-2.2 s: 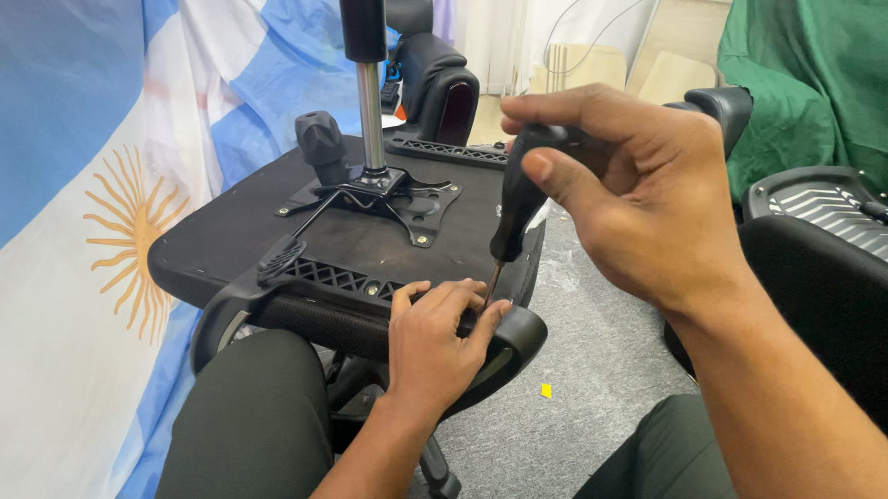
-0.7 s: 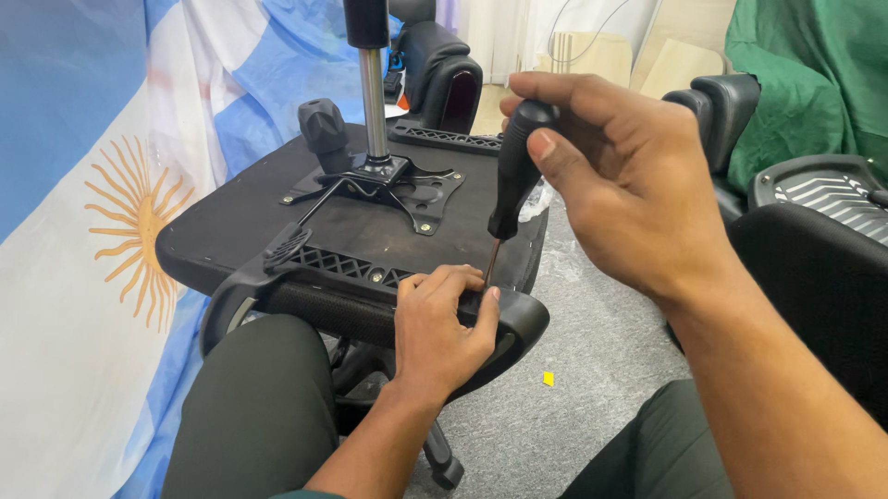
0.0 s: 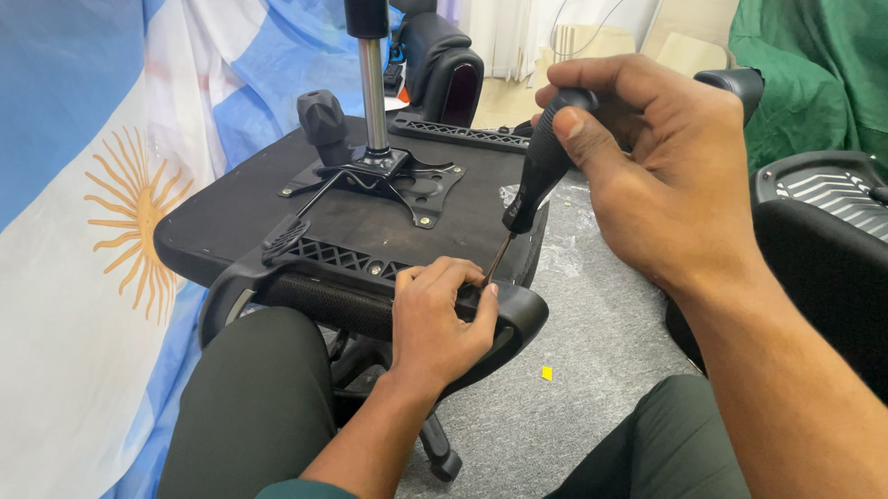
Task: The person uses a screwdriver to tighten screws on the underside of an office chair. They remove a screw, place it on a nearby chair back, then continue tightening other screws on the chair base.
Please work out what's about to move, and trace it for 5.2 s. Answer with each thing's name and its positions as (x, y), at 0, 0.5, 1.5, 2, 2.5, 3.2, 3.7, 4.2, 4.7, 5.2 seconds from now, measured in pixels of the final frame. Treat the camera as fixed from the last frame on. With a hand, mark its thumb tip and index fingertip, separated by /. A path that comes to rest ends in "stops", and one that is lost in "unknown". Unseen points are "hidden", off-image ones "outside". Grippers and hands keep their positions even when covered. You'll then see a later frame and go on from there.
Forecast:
black-handled screwdriver: (529, 198) (518, 190) (511, 186) (499, 185) (508, 187) (508, 193) (504, 195) (513, 192) stops
right hand: (559, 117)/(552, 77) (523, 107)/(535, 67) (528, 94)/(511, 66) (494, 105)/(491, 68) (499, 103)/(503, 59) (525, 104)/(512, 68) (492, 127)/(498, 84) (520, 101)/(500, 65) (527, 123)/(507, 72) (531, 109)/(522, 77)

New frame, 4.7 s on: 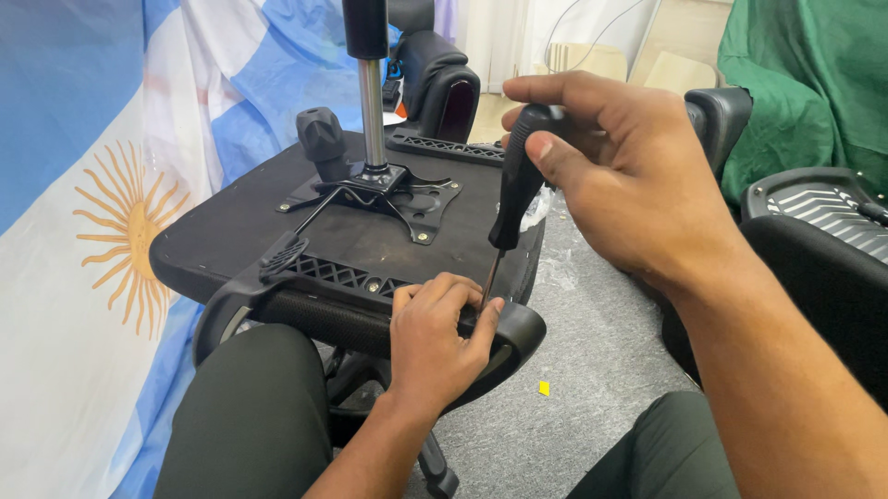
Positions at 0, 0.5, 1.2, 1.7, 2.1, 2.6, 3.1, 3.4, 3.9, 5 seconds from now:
black-handled screwdriver: (511, 213) (515, 214) (508, 210) (506, 213) (504, 214) (510, 211) (491, 217) (494, 217) (506, 217) (508, 212)
right hand: (527, 145)/(508, 95) (531, 131)/(522, 101) (519, 124)/(505, 81) (530, 136)/(519, 97) (504, 141)/(507, 102) (533, 125)/(511, 92) (497, 162)/(479, 103) (499, 151)/(482, 102) (500, 129)/(500, 99) (496, 136)/(518, 107)

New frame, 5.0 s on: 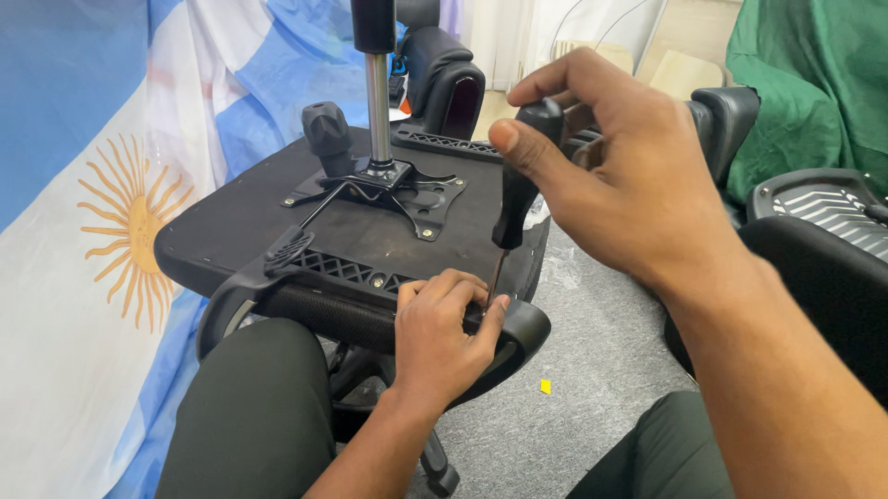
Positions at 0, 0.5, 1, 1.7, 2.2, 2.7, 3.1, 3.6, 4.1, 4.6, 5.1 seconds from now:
black-handled screwdriver: (513, 212) (522, 219) (521, 224) (521, 220) (541, 219) (516, 222) (532, 222) (568, 183) (509, 224) (454, 263) (447, 263)
small metal screw: (486, 309) (487, 307) (481, 308) (485, 307) (487, 305) (486, 306) (485, 307) (490, 305) (491, 302) (488, 295) (482, 289)
left hand: (501, 303)/(484, 307) (503, 305)/(483, 307) (502, 304)/(482, 307) (503, 305)/(482, 309) (501, 305)/(483, 309) (502, 305)/(483, 307) (502, 305)/(484, 308) (489, 310)/(485, 310) (490, 306)/(485, 309) (494, 279)/(480, 300) (482, 267)/(472, 287)
right hand: (502, 135)/(525, 106) (545, 180)/(537, 176) (521, 207)/(526, 156) (540, 199)/(527, 174) (553, 170)/(575, 168) (533, 218)/(515, 190) (528, 192)/(534, 144) (610, 164)/(591, 130) (529, 237)/(537, 209) (492, 283)/(502, 260) (485, 321)/(497, 290)

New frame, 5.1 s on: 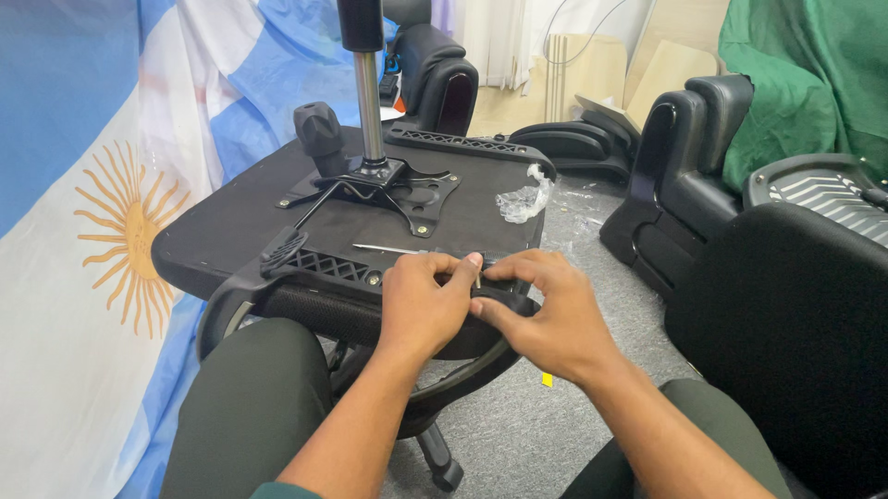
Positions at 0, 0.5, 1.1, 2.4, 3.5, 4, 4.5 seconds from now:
small metal screw: (477, 279) (482, 284) (493, 279) (540, 253) (640, 250) (656, 292) (641, 292)
left hand: (476, 258)/(467, 277) (476, 281)/(480, 278) (485, 281)/(487, 279) (506, 249)/(506, 265) (486, 275)/(471, 281) (491, 272)/(477, 287) (487, 263)/(477, 279)
right hand: (480, 309)/(492, 279) (489, 298)/(487, 290) (493, 297)/(492, 292) (534, 266)/(538, 261) (641, 262)/(648, 258) (670, 295)/(666, 286) (644, 276)/(642, 266)

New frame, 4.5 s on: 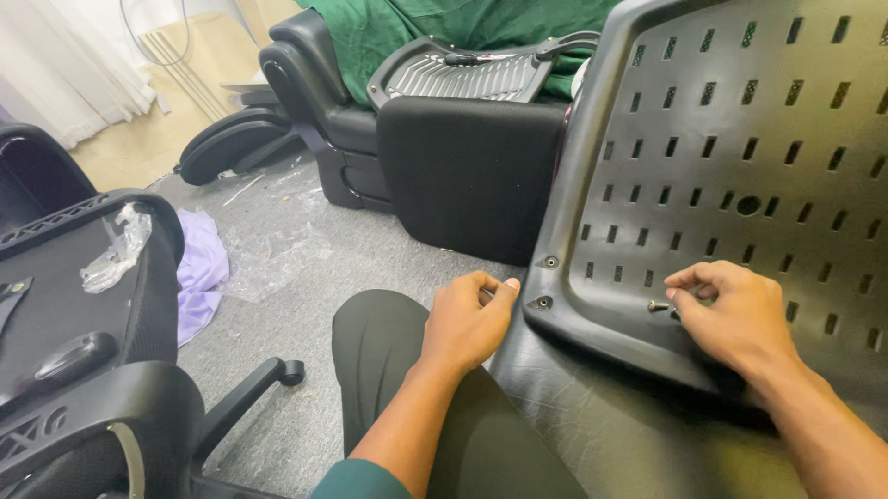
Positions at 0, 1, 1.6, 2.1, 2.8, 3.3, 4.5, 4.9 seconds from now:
black-handled screwdriver: (50, 371) (50, 371) (50, 371) (50, 371) (465, 239) (483, 214) (483, 177) (464, 181)
black office chair seat with armrests and gas lift: (67, 326) (67, 326) (67, 326) (67, 326) (377, 208) (381, 215) (375, 235) (374, 230)
left hand: (514, 283)/(502, 298) (503, 233)/(503, 250) (511, 230)/(509, 238) (417, 224)/(411, 218) (378, 269)/(386, 242) (397, 272)/(402, 247) (462, 280)/(448, 263) (463, 281)/(444, 273)
right hand: (676, 293)/(674, 282) (597, 269)/(594, 259) (529, 257)/(529, 243) (525, 245)/(531, 226) (510, 257)/(519, 226) (517, 192)/(525, 178) (477, 165)/(499, 81) (450, 170)/(463, 87)

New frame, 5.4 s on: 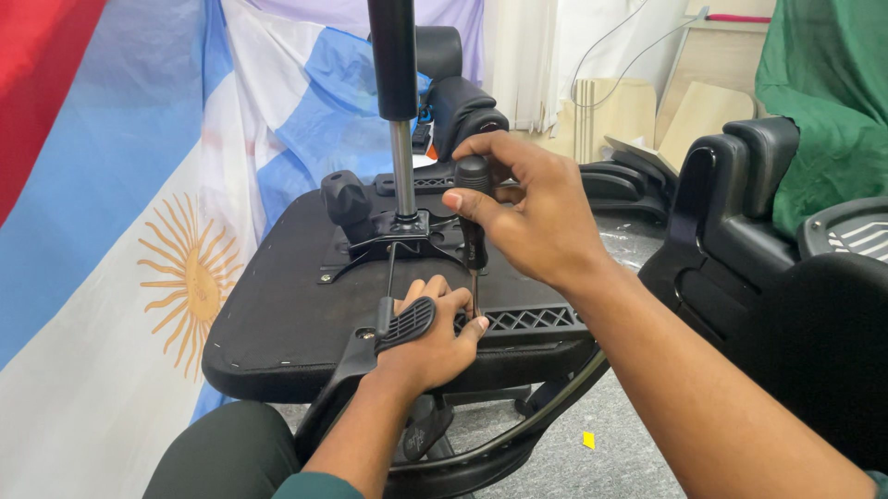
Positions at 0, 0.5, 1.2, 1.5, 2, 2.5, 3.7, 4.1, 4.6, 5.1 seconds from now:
black-handled screwdriver: (475, 241) (472, 239) (482, 236) (479, 230) (491, 231) (479, 230) (460, 240) (479, 239) (481, 238) (490, 239)
left hand: (486, 326)/(468, 320) (501, 348)/(469, 311) (497, 336)/(470, 323) (488, 322)/(470, 318) (490, 328)/(471, 323) (490, 325)/(470, 325) (491, 320)/(472, 320) (491, 323)/(479, 309) stops
right hand: (447, 200)/(457, 158) (443, 169)/(447, 159) (459, 145)/(471, 177) (450, 146)/(448, 154) (496, 134)/(489, 163) (470, 138)/(460, 158) (451, 167)/(445, 149) (472, 171)/(455, 148) (462, 175)/(463, 153) (485, 177)/(471, 152)

